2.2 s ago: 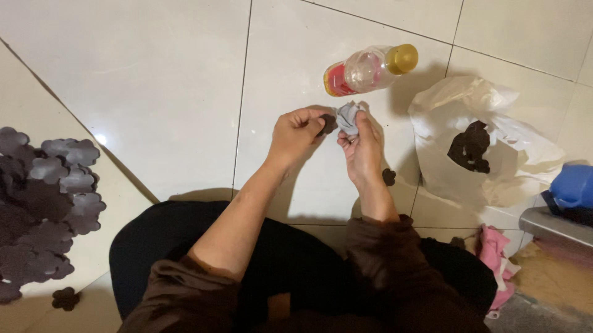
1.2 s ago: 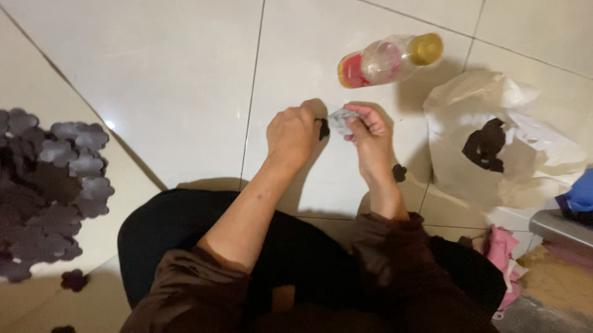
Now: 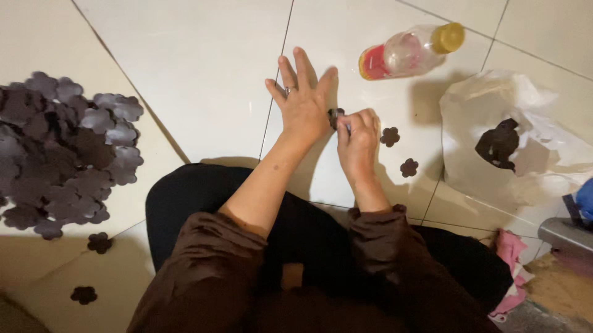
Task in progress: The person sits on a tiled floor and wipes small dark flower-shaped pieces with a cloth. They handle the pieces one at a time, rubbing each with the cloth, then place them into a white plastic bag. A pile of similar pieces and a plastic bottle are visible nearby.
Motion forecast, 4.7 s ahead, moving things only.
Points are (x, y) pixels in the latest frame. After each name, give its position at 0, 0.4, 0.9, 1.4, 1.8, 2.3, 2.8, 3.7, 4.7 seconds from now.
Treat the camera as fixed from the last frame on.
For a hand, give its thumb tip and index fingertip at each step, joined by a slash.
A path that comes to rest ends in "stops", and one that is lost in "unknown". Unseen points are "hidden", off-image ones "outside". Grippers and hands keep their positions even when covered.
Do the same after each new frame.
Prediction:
small grey cloth: (341, 118) (353, 148) (369, 199) (362, 217) (362, 238) (406, 270) (468, 329) outside outside
dark flower-shaped piece: (335, 117) (336, 132) (332, 181) (333, 200) (344, 222) (374, 268) (393, 307) outside hidden
left hand: (330, 110)/(332, 73) (331, 120)/(337, 107) (328, 174)/(338, 162) (336, 199)/(343, 191) (353, 227)/(351, 220) (381, 281)/(380, 269) outside outside outside
right hand: (339, 124)/(343, 125) (356, 145)/(356, 138) (370, 190)/(373, 190) (360, 212)/(358, 195) (367, 224)/(354, 217) (394, 273)/(391, 260) outside/(454, 304) outside outside

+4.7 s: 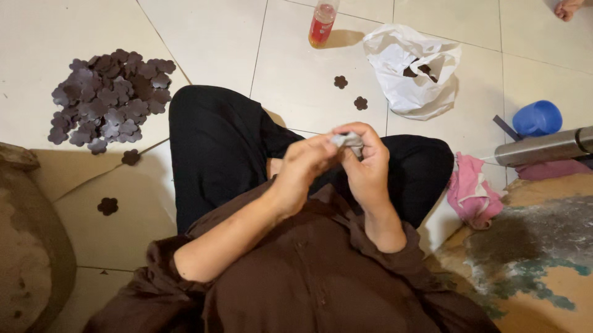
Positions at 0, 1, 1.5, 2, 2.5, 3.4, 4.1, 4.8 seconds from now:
small grey cloth: (348, 142) (350, 150) (346, 154) (342, 151) (338, 147) (345, 154) (349, 152) (357, 145)
left hand: (332, 147)/(347, 146) (310, 135)/(344, 145) (310, 138)/(341, 146) (312, 140)/(340, 144) (333, 158)/(341, 155) (341, 157)/(348, 152) (340, 157)/(349, 152) (328, 141)/(340, 138)
right hand: (336, 147)/(340, 135) (342, 155)/(340, 141) (338, 163)/(338, 148) (341, 152)/(335, 145) (343, 145)/(334, 138) (355, 144)/(343, 142) (348, 145)/(346, 138) (369, 130)/(351, 127)

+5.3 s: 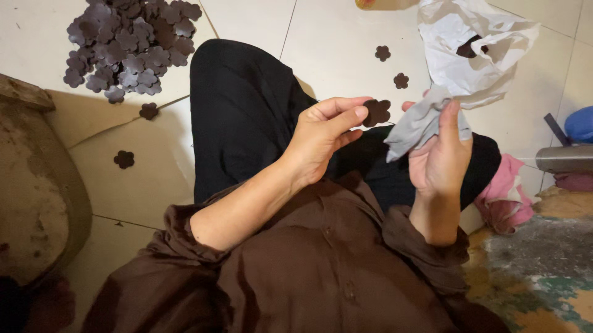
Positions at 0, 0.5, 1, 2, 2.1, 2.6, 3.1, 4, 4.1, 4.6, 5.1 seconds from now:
small grey cloth: (419, 123) (397, 140) (411, 162) (399, 50) (389, 68) (377, 64) (375, 62) (343, 42) (344, 41) (347, 31) (343, 34)
dark flower-shaped piece: (376, 112) (376, 118) (394, 137) hidden hidden outside (343, 15) (328, 18) (327, 13) (323, 2) (323, 2)
left hand: (360, 110)/(366, 104) (359, 116)/(366, 109) (373, 152)/(381, 129) outside outside outside (338, 22)/(332, 14) (327, 32)/(325, 27) (324, 29)/(324, 25) (342, 28)/(342, 24) (337, 33)/(333, 30)
right hand: (457, 105)/(440, 91) (383, 118)/(381, 120) (397, 144)/(391, 141) (417, 7)/(390, 29) (410, 20)/(384, 40) (372, 46)/(371, 34) (378, 61)/(371, 39) (349, 39)/(343, 31) (350, 41)/(344, 32) (352, 39)/(352, 28) (349, 37)/(345, 29)

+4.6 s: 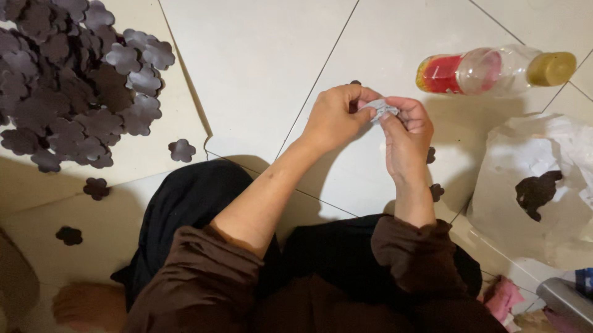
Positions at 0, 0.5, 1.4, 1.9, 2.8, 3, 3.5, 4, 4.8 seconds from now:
left hand: (373, 112)/(376, 101) (365, 114)/(361, 105) (367, 108)/(380, 103) (375, 109)/(375, 103) (370, 109)/(368, 108) (373, 112)/(375, 108) (369, 112)/(362, 110) (366, 120)/(373, 107) (333, 118)/(347, 99)
right hand: (384, 115)/(389, 101) (381, 115)/(379, 101) (373, 120)/(383, 94) (380, 115)/(391, 111) (377, 113)/(391, 98) (381, 119)/(387, 101) (377, 110)/(385, 110) (367, 117)/(376, 101) (372, 109)/(376, 102)

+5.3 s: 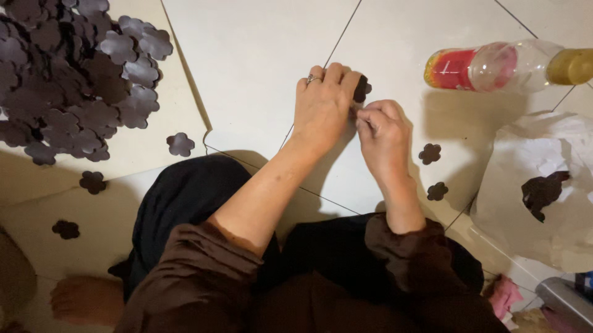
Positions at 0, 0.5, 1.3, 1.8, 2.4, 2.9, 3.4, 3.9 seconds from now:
small grey cloth: (358, 112) (370, 114) (370, 124) (364, 129) (373, 138) (373, 133) (365, 125) (370, 133)
dark flower-shaped piece: (362, 89) (359, 120) (360, 119) (362, 118) (367, 123) (361, 126) (361, 125) (363, 121)
left hand: (355, 97)/(355, 89) (355, 115)/(356, 107) (360, 118)/(358, 109) (353, 115)/(355, 112) (363, 122)/(372, 116) (355, 120)/(356, 119) (357, 121)/(354, 116) (356, 114)/(356, 111)
right hand: (361, 120)/(363, 117) (366, 115)/(371, 111) (365, 123)/(370, 122) (362, 131)/(367, 128) (373, 140)/(378, 138) (371, 133)/(378, 133) (365, 129)/(371, 130) (370, 137)/(377, 140)

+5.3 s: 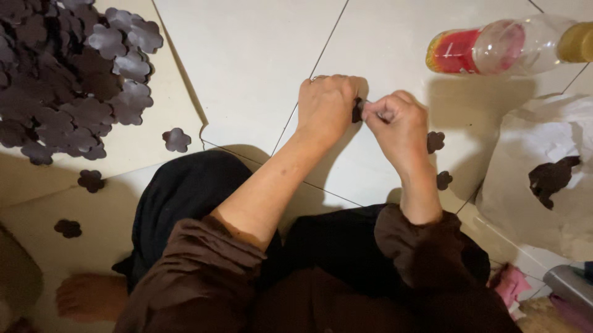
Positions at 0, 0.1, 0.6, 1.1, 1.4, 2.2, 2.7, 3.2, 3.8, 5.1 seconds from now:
small grey cloth: (367, 107) (366, 117) (382, 120) (370, 127) (367, 112) (409, 122) (438, 123) (433, 128) (444, 167) (431, 186)
dark flower-shaped piece: (358, 109) (361, 109) (362, 111) (360, 110) (357, 107) (256, 44) hidden hidden hidden hidden
dark flower-shaped piece: (91, 180) (91, 180) (91, 180) (91, 180) (91, 180) (91, 180) (91, 180) (94, 167) hidden hidden
left hand: (352, 103)/(351, 103) (348, 101)/(351, 101) (361, 102)/(353, 99) (356, 97)/(352, 98) (354, 99)/(351, 94) (258, 41)/(248, 33) (56, 142)/(25, 123) (123, 150)/(93, 141) (93, 188)/(77, 192) (193, 121)/(208, 109)
right hand: (365, 113)/(370, 113) (366, 121)/(373, 120) (381, 122)/(389, 120) (369, 128)/(376, 130) (366, 119)/(372, 115) (408, 124)/(413, 122) (441, 124)/(445, 122) (433, 126)/(438, 122) (447, 157)/(447, 156) (434, 169)/(441, 165)

